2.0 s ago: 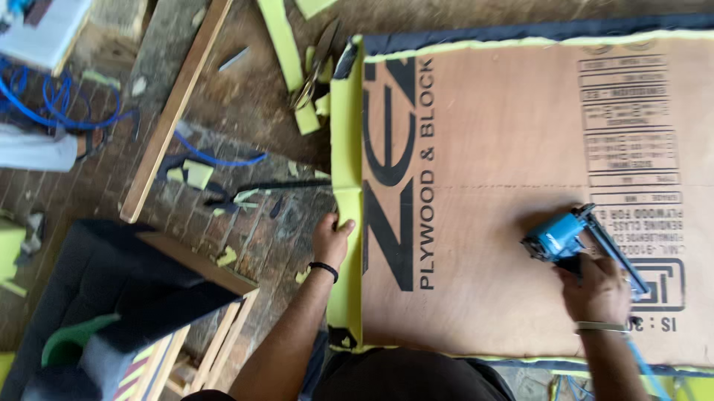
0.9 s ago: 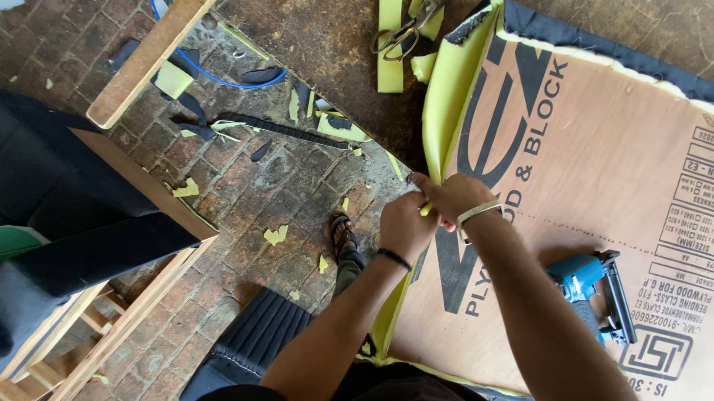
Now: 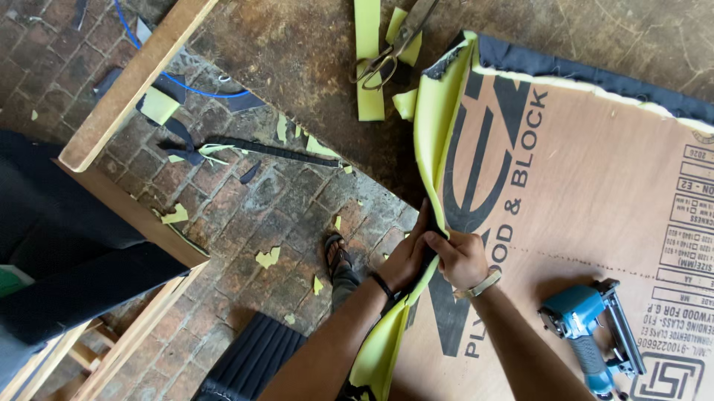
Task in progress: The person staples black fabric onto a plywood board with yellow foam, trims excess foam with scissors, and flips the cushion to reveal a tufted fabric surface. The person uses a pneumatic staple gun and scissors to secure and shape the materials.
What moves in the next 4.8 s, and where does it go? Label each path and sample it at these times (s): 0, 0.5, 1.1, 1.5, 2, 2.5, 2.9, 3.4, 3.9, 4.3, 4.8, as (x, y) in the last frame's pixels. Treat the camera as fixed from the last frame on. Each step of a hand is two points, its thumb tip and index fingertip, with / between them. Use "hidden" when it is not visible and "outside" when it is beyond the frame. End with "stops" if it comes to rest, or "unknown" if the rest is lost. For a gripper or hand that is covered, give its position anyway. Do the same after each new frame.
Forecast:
blue pneumatic staple gun: (587, 325) (587, 325) (514, 272) (488, 258) (512, 274) (542, 308) (542, 308) (558, 304) (497, 286) (473, 282) (505, 307)
left hand: (429, 227)/(423, 194) (446, 234)/(440, 195) (461, 245)/(457, 204) (461, 250)/(457, 209) (441, 263)/(426, 214) (410, 245)/(434, 251) (411, 266)/(428, 247) (447, 278)/(431, 225) (451, 263)/(433, 214) (461, 274)/(434, 206) (371, 267)/(403, 269)
right hand: (429, 228)/(426, 242) (547, 346)/(597, 327) (510, 286)/(526, 285) (495, 268)/(510, 262) (503, 280)/(522, 267) (425, 260)/(412, 292) (420, 291)/(431, 324) (546, 321)/(601, 282) (501, 288)/(523, 289) (497, 281)/(518, 280) (527, 300)/(543, 263)

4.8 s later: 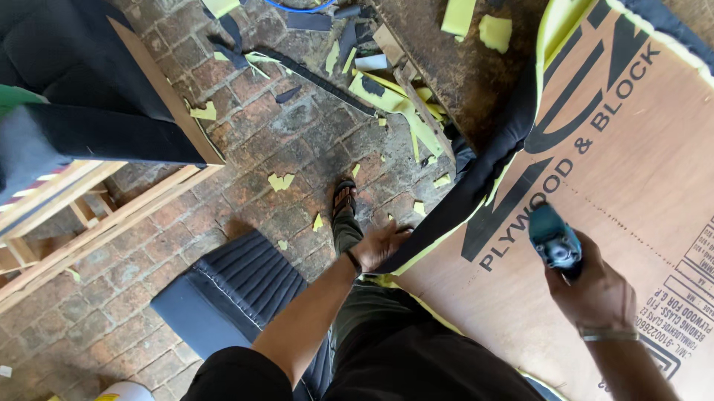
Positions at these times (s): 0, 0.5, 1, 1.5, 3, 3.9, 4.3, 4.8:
blue pneumatic staple gun: (556, 241) (557, 258) (557, 258) (567, 248) (539, 243) (564, 256) stops
left hand: (395, 210)/(420, 223) (413, 210)/(431, 244) (444, 233)/(453, 194) (461, 243)/(458, 186) (381, 259)/(410, 242) (405, 209)/(410, 202) (411, 219)/(412, 196) (413, 234)/(408, 206)
right hand: (551, 260)/(572, 230) (425, 218)/(431, 253) (449, 240)/(457, 264) (551, 274)/(602, 245) (531, 240)/(547, 207) (409, 210)/(400, 208) (413, 248)/(418, 242) (415, 224)/(418, 248)

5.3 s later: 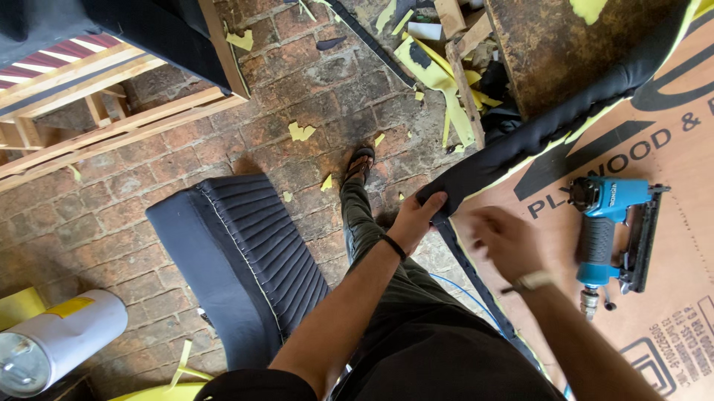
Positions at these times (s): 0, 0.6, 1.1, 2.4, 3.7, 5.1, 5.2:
blue pneumatic staple gun: (611, 218) (621, 210) (493, 224) (519, 232) (487, 234) (614, 183) (608, 171)
left hand: (441, 196)/(444, 194) (454, 214)/(446, 189) (458, 221)/(446, 184) (461, 202)/(465, 159) (396, 200)/(437, 182) (438, 253)/(430, 255) (433, 228)/(427, 227)
right hand: (475, 222)/(471, 218) (588, 240)/(636, 226) (485, 251)/(502, 257) (512, 259)/(526, 261) (471, 262)/(482, 265) (565, 202)/(608, 186) (558, 188)/(600, 170)

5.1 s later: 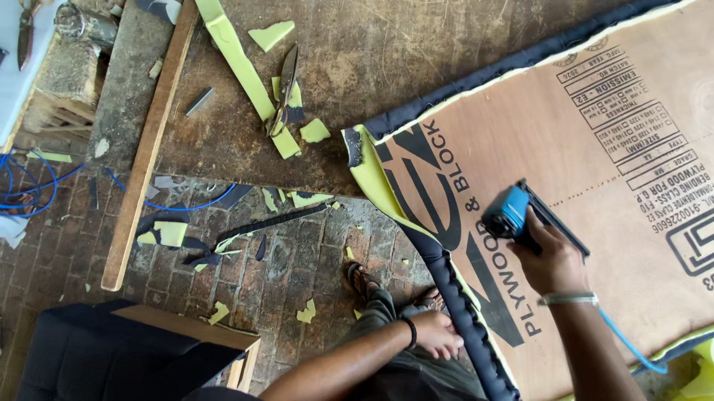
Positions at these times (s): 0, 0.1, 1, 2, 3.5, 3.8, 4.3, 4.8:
blue pneumatic staple gun: (524, 218) (514, 206) (542, 204) stops
left hand: (465, 346)/(462, 347) (442, 327)/(438, 326) (387, 171)/(386, 163) (371, 177)/(370, 176) (391, 170)/(393, 169) (381, 168)/(388, 163) (374, 154)/(402, 144) (398, 166)/(396, 163)
right hand: (510, 246)/(528, 208) (497, 232)/(512, 194) (396, 177)/(396, 151) (366, 195)/(375, 162) (388, 171)/(408, 178) (391, 172)/(401, 182) (396, 167)/(401, 179) (434, 174)/(437, 178)

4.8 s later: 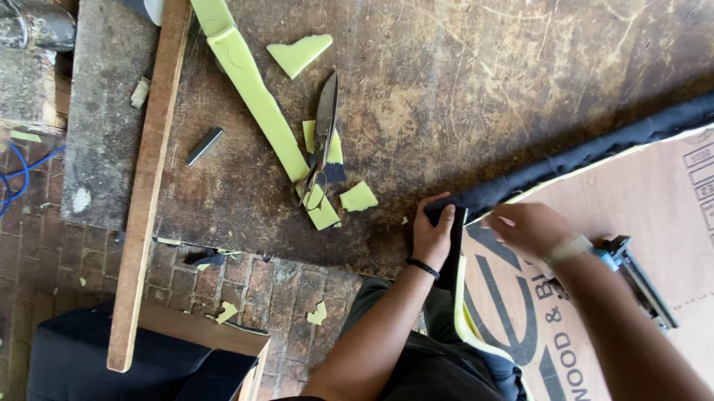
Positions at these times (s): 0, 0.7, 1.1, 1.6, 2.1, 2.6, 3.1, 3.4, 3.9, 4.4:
blue pneumatic staple gun: (625, 273) (563, 255) (497, 214) (503, 211) (612, 259) (693, 284) outside outside outside outside
plywood panel with yellow foam and black fabric: (614, 278) (614, 278) (614, 278) (614, 278) (640, 304) (615, 380) (617, 399) stops
left hand: (451, 203)/(446, 194) (471, 203)/(441, 199) (468, 209)/(444, 198) (484, 213)/(446, 202) (479, 209)/(444, 199) (398, 242)/(371, 234) (412, 297)/(445, 304) (438, 301)/(464, 298) (440, 357)/(406, 300) (463, 324)/(418, 286)
right hand: (494, 223)/(494, 223) (548, 278)/(573, 255) (488, 233)/(515, 230) (502, 231)/(528, 231) (595, 271)/(612, 262) (666, 284)/(701, 245) (440, 361)/(454, 375) (429, 391)/outside (497, 329)/(501, 331) (707, 321)/outside

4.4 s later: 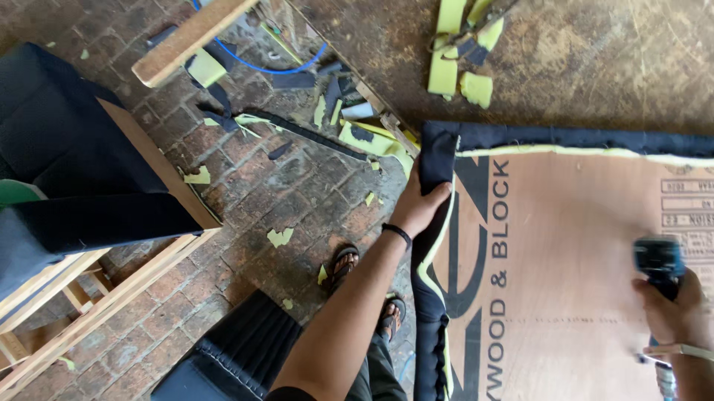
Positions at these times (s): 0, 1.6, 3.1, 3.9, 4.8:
blue pneumatic staple gun: (660, 265) (574, 176) (487, 195) (545, 177) (545, 177)
left hand: (452, 182)/(421, 150) (430, 222)/(454, 226) (457, 221)/(420, 174) (420, 222)/(439, 231) (436, 241)/(413, 199)
right hand: (626, 275)/(660, 270) (442, 224)/(443, 234) (485, 224)/(502, 220) (506, 209)/(524, 187) (503, 227)/(532, 206)

